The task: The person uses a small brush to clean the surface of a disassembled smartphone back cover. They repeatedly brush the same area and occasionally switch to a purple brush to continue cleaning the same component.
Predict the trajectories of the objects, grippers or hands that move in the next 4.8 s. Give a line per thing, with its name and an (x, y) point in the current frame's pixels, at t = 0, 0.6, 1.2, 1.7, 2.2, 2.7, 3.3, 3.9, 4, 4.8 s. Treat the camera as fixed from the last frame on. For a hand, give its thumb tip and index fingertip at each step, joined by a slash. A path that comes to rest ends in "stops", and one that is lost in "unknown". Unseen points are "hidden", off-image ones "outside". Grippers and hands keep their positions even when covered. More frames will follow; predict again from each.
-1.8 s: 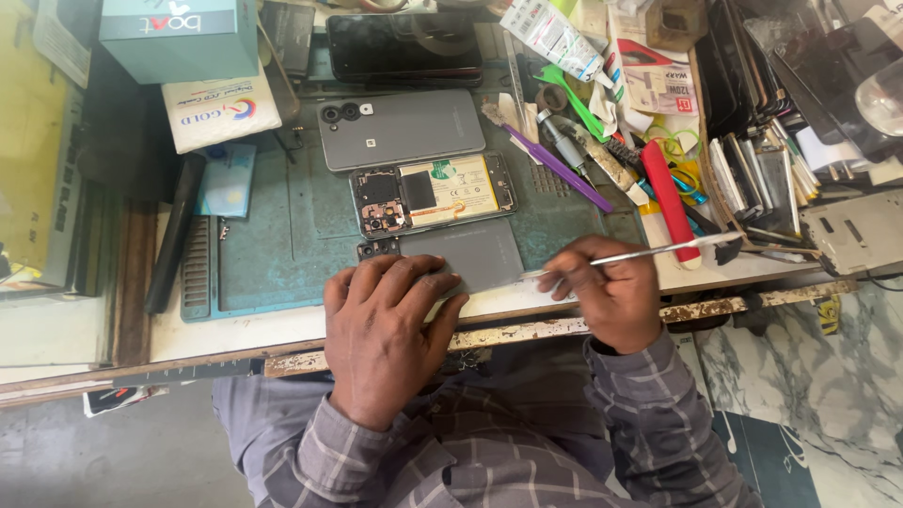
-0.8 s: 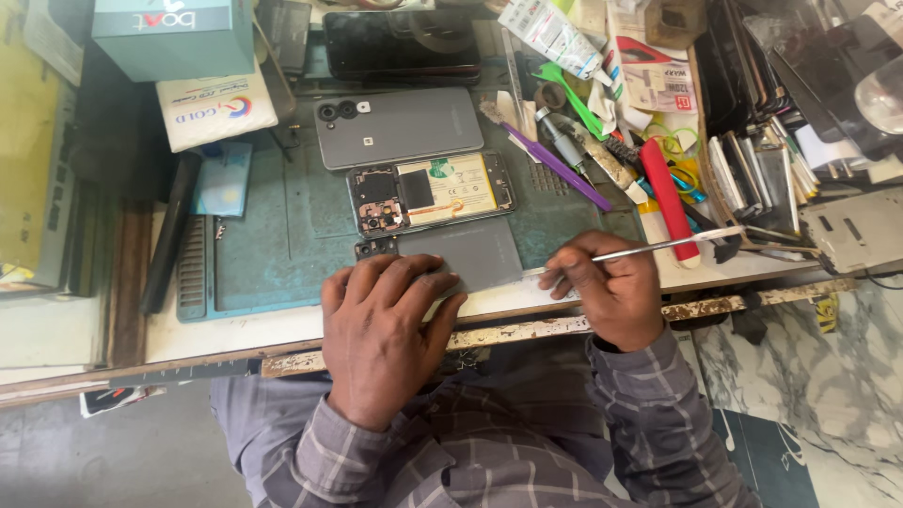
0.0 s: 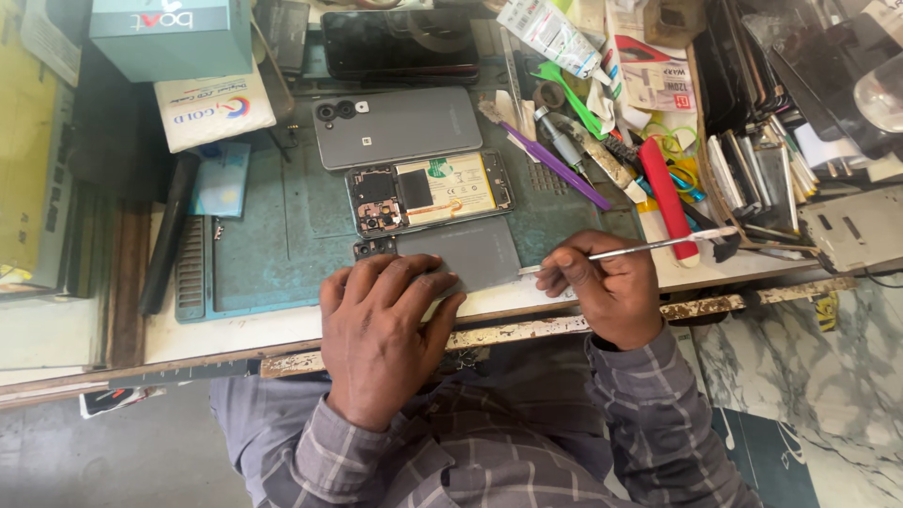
thin metal scraper tool: (628, 250) (611, 285) (590, 284) (584, 272) (611, 298) (605, 304) (603, 312) (592, 304) (591, 294) (615, 266)
left hand: (458, 294)/(449, 278) (458, 296)/(446, 280) (460, 296)/(449, 279) (460, 296)/(449, 280) (460, 296)/(449, 280) (460, 296)/(449, 279) (460, 297)/(449, 281) (460, 297)/(449, 281) (460, 297)/(449, 281) (405, 320)/(381, 285)
right hand: (563, 257)/(552, 267) (570, 251)/(542, 263) (562, 264)/(541, 252) (555, 258)/(556, 226) (544, 285)/(543, 278) (541, 282)/(540, 277) (541, 281)/(543, 276) (532, 270)/(535, 264) (532, 263)/(534, 260) (567, 273)/(557, 268)

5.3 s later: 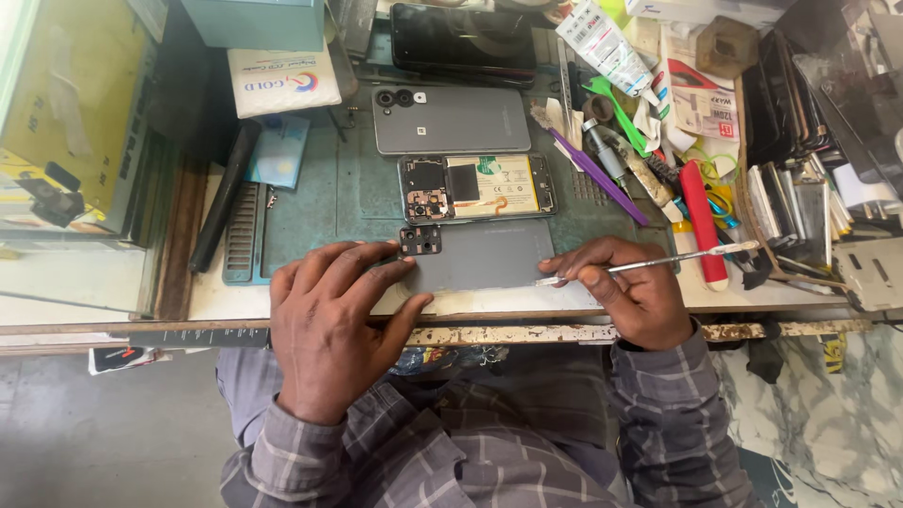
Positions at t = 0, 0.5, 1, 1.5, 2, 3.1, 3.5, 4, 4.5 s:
thin metal scraper tool: (646, 262) (638, 269) (644, 267) (641, 269) (632, 276) (617, 289) (629, 283) (620, 272) (614, 283)
right hand: (581, 273)/(572, 278) (571, 281)/(567, 282) (575, 277)/(568, 283) (576, 277)/(569, 283) (568, 288)/(562, 285) (580, 279)/(572, 253) (562, 290)/(555, 287) (557, 285)/(548, 279) (552, 292)/(544, 280)

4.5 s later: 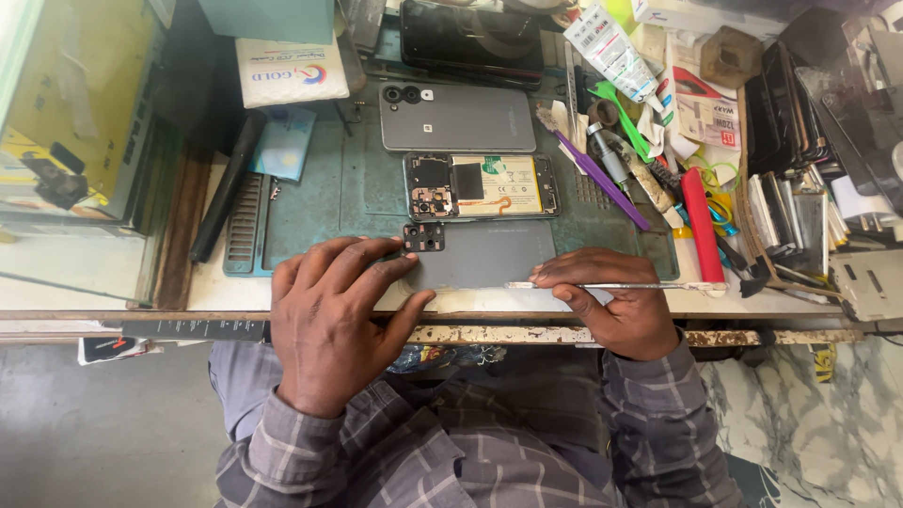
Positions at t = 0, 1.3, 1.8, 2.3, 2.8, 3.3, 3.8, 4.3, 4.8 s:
thin metal scraper tool: (615, 285) (613, 283) (633, 272) (611, 303) (586, 278) (588, 285) (571, 300) (521, 302) (504, 293)
left hand: (423, 291)/(406, 261) (426, 292)/(406, 260) (426, 292)/(406, 260) (424, 291)/(405, 258) (407, 294)/(405, 255) (406, 294)/(396, 252) (401, 294)/(394, 252) (385, 291)/(390, 253) (405, 297)/(385, 250)
right hand: (554, 292)/(546, 281) (549, 294)/(543, 283) (567, 286)/(558, 283) (575, 283)/(559, 272) (540, 278)/(534, 266) (542, 289)/(534, 283) (512, 303)/(501, 286) (461, 308)/(445, 293) (457, 298)/(437, 282)

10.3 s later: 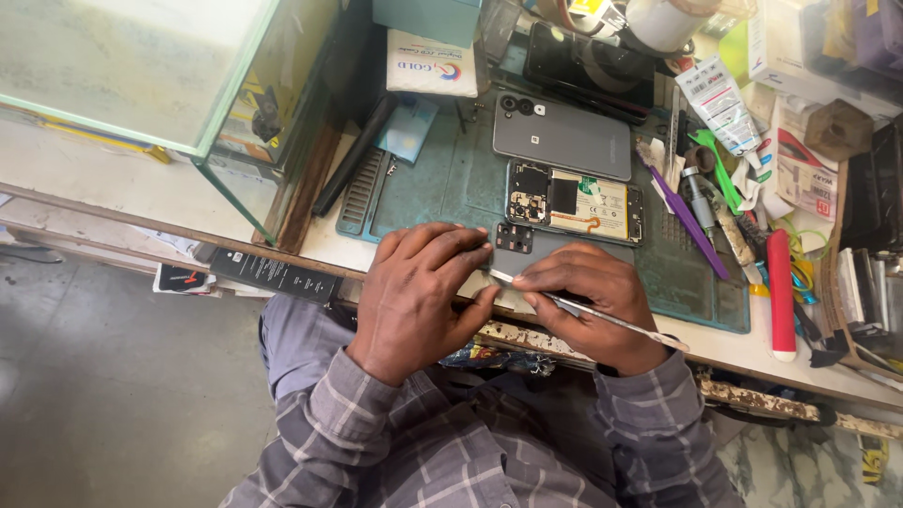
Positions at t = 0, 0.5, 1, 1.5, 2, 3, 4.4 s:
thin metal scraper tool: (588, 309) (589, 307) (602, 309) (612, 306) (643, 304) (623, 312) (619, 314)
right hand: (533, 300)/(525, 283) (542, 303)/(535, 289) (547, 306)/(541, 292) (555, 299)/(549, 291) (590, 280)/(594, 263) (574, 307)/(568, 290) (571, 304)/(565, 287)

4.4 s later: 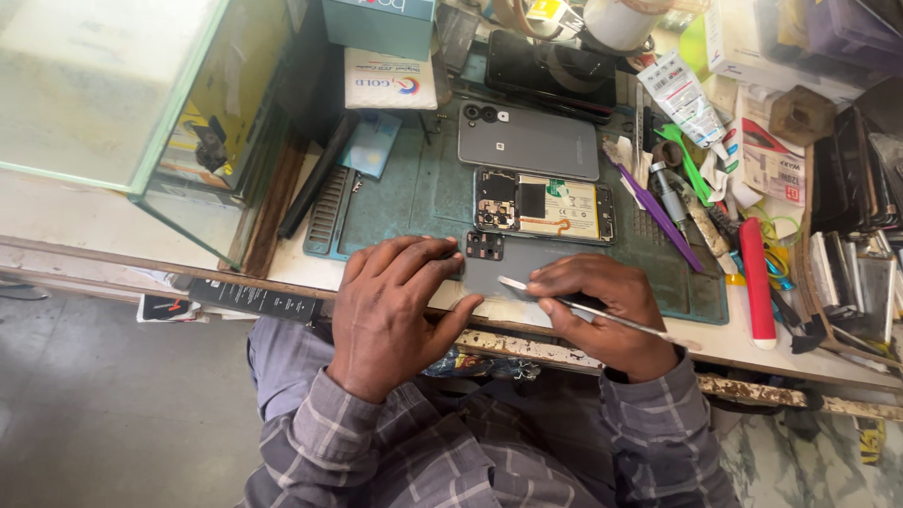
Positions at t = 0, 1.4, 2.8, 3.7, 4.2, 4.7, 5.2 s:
thin metal scraper tool: (595, 312) (621, 305) (594, 324) (592, 325) (596, 312) (596, 330) (648, 318)
right hand: (548, 305)/(541, 289) (594, 290)/(559, 243) (543, 306)/(541, 289) (544, 301)/(543, 286) (552, 289)/(537, 254) (555, 309)/(538, 300) (618, 277)/(611, 267)

